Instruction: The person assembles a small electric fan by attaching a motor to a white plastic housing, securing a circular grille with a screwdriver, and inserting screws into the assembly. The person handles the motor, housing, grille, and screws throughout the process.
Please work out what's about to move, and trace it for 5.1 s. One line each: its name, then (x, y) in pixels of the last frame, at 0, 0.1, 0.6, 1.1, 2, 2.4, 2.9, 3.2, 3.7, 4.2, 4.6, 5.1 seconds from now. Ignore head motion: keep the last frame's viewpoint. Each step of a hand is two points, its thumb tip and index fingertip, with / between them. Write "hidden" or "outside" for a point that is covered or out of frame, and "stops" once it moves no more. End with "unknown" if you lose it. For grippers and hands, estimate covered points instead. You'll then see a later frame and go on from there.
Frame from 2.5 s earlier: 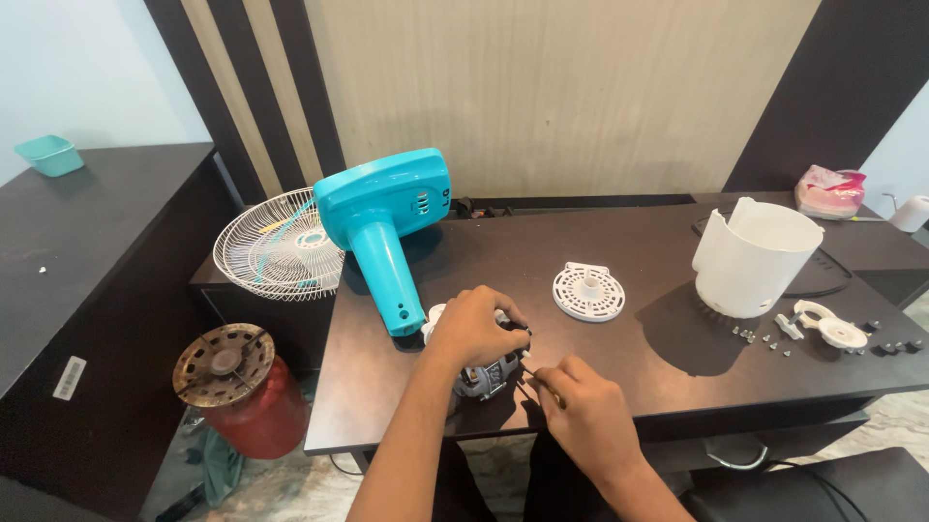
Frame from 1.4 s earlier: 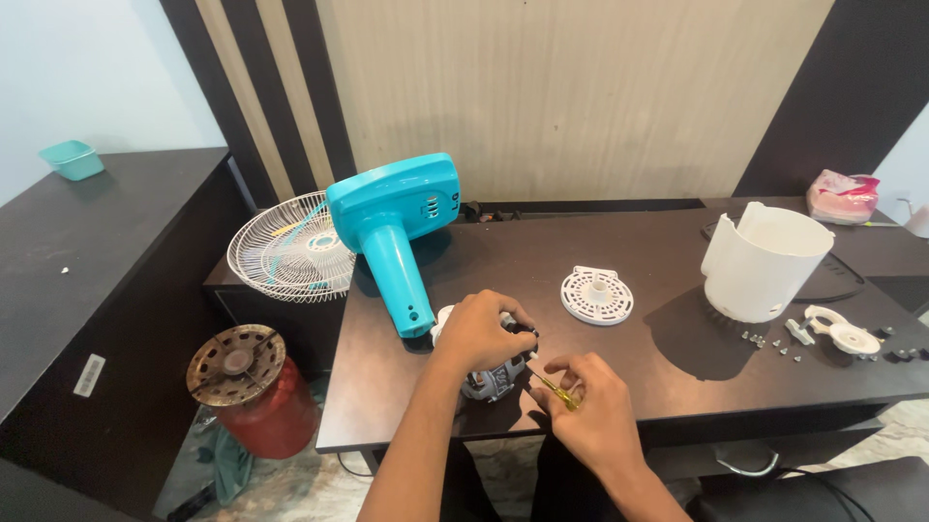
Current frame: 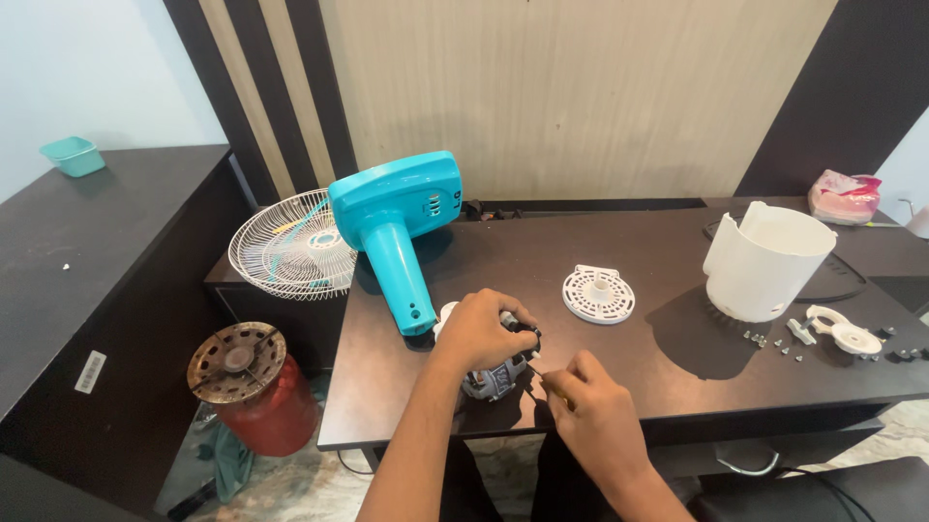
yellow-handled screwdriver: (555, 387) (542, 377) (558, 388) (555, 385) (543, 377) (559, 388) (545, 376) (544, 372) (558, 387) (558, 386) (544, 381) (554, 384)
right hand: (545, 389)/(547, 380) (543, 392)/(543, 382) (549, 394)/(550, 374) (545, 382)/(546, 371) (543, 389)/(544, 376) (544, 375)/(546, 369) (538, 385)/(550, 383) (542, 373)/(546, 383) (540, 384)/(540, 373) (542, 387)/(554, 354) (545, 382)/(547, 385) (545, 388)/(549, 379)

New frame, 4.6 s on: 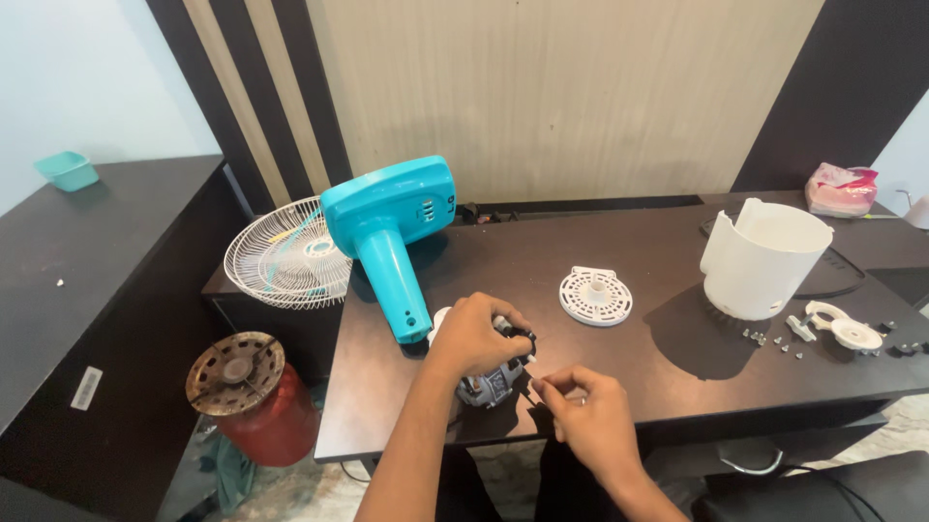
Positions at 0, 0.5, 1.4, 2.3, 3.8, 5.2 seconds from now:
yellow-handled screwdriver: (540, 383) (550, 386) (538, 378) (579, 342) (566, 351) (645, 301)
metal fan motor: (489, 376) (489, 372) (489, 372) (497, 357) (482, 360) (504, 375)
left hand: (525, 344)/(524, 329) (525, 342)/(522, 325) (525, 342)/(524, 326) (491, 315)/(477, 313) (436, 395)/(426, 372) (443, 408)/(448, 380)
right hand: (541, 384)/(543, 387) (541, 390)/(545, 381) (541, 381)/(538, 388) (556, 340)/(557, 345) (546, 356)/(546, 353) (618, 293)/(637, 284)

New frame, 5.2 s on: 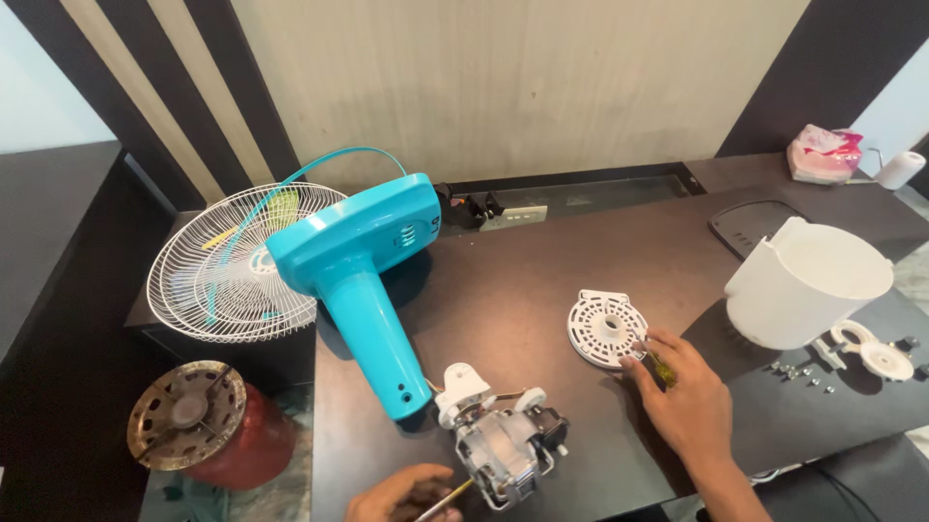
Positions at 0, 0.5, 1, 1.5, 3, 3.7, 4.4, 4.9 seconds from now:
yellow-handled screwdriver: (658, 365) (658, 366) (843, 379) (832, 336) (631, 476) (635, 485) (630, 479) (625, 472)
metal fan motor: (502, 451) (529, 458) (494, 466) (541, 450) (598, 416) (619, 460) (589, 461) (554, 444)
white plastic motor housing: (801, 286) (801, 286) (801, 286) (769, 306) (581, 455) (597, 445) (584, 443) (566, 439)
turquoise fan base: (353, 270) (353, 270) (353, 270) (353, 270) (371, 298) (382, 320) (389, 324) (389, 324)
left hand: (443, 514)/(441, 475) outside/(482, 500) (429, 518)/(436, 493) (504, 448)/(517, 452) (563, 348)/(576, 381) (616, 413)/(630, 431) (597, 425)/(591, 407) (524, 426)/(501, 381)
right hand: (626, 359)/(644, 343) (632, 358)/(647, 343) (761, 354)/(901, 347) (753, 336)/(832, 299) (571, 520)/(589, 412) (577, 513)/(595, 412) (575, 519)/(585, 415) (570, 509)/(584, 413)

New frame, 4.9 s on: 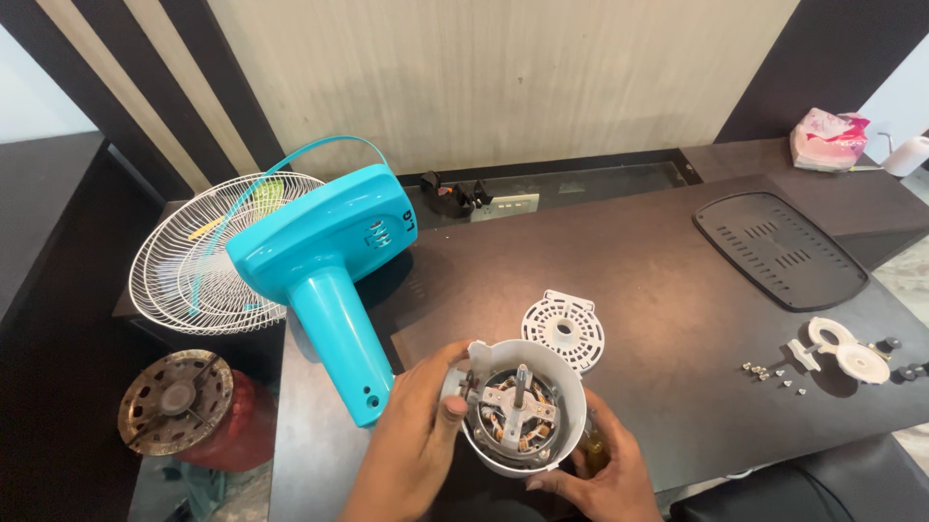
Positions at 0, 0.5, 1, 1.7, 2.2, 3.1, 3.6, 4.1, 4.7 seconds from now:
yellow-handled screwdriver: (594, 448) (638, 407) (616, 344) (644, 295) (561, 322) (578, 348) (601, 392) stops
white plastic motor housing: (524, 409) (528, 409) (525, 411) (511, 416) (516, 443) (525, 449) hidden hidden hidden
round white plastic grille: (563, 332) (563, 332) (564, 338) (575, 360) (515, 390) (522, 402) stops
left hand: (471, 391)/(463, 345) (494, 431)/(462, 362) (474, 432)/(453, 364) (446, 424)/(448, 362) (484, 472)/(429, 347) (528, 488)/(467, 386) (538, 487)/(471, 380) (486, 450)/(473, 376) (477, 448)/(470, 402)
right hand: (532, 479)/(560, 386) (593, 391)/(604, 366) (572, 364)/(615, 337) (613, 313)/(597, 296) (521, 337)/(510, 319) (544, 359)/(532, 341) (556, 414)/(558, 368) (552, 414)/(546, 371) (554, 419)/(549, 371)

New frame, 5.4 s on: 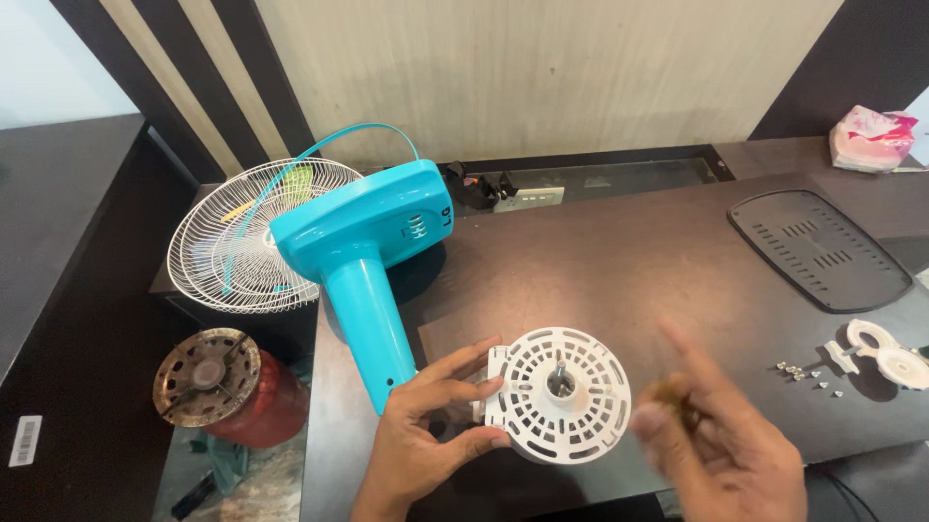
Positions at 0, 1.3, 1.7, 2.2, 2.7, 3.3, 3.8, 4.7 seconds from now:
yellow-handled screwdriver: (669, 397) (587, 389) (574, 380) (605, 441) (574, 496) (649, 444) (652, 359) (683, 333)
white plastic motor housing: hidden (548, 451) (542, 453) (544, 452) (567, 385) (589, 321) (584, 306) (584, 380)
round white plastic grille: (560, 393) (550, 384) (551, 386) (566, 384) (560, 395) (616, 378) (605, 363) (590, 324)
left hand: (507, 444)/(500, 390) (509, 434)/(503, 389) (512, 434)/(505, 390) (516, 437)/(510, 393) (498, 453)/(497, 412) (525, 430)/(523, 384) (570, 390)/(559, 285) (559, 308)/(551, 295)
right hand: (643, 410)/(673, 339) (562, 398)/(657, 298) (565, 397)/(591, 347) (559, 443)/(574, 409) (524, 451)/(545, 419) (600, 400)/(633, 354) (622, 345)/(627, 308) (639, 315)/(657, 297)

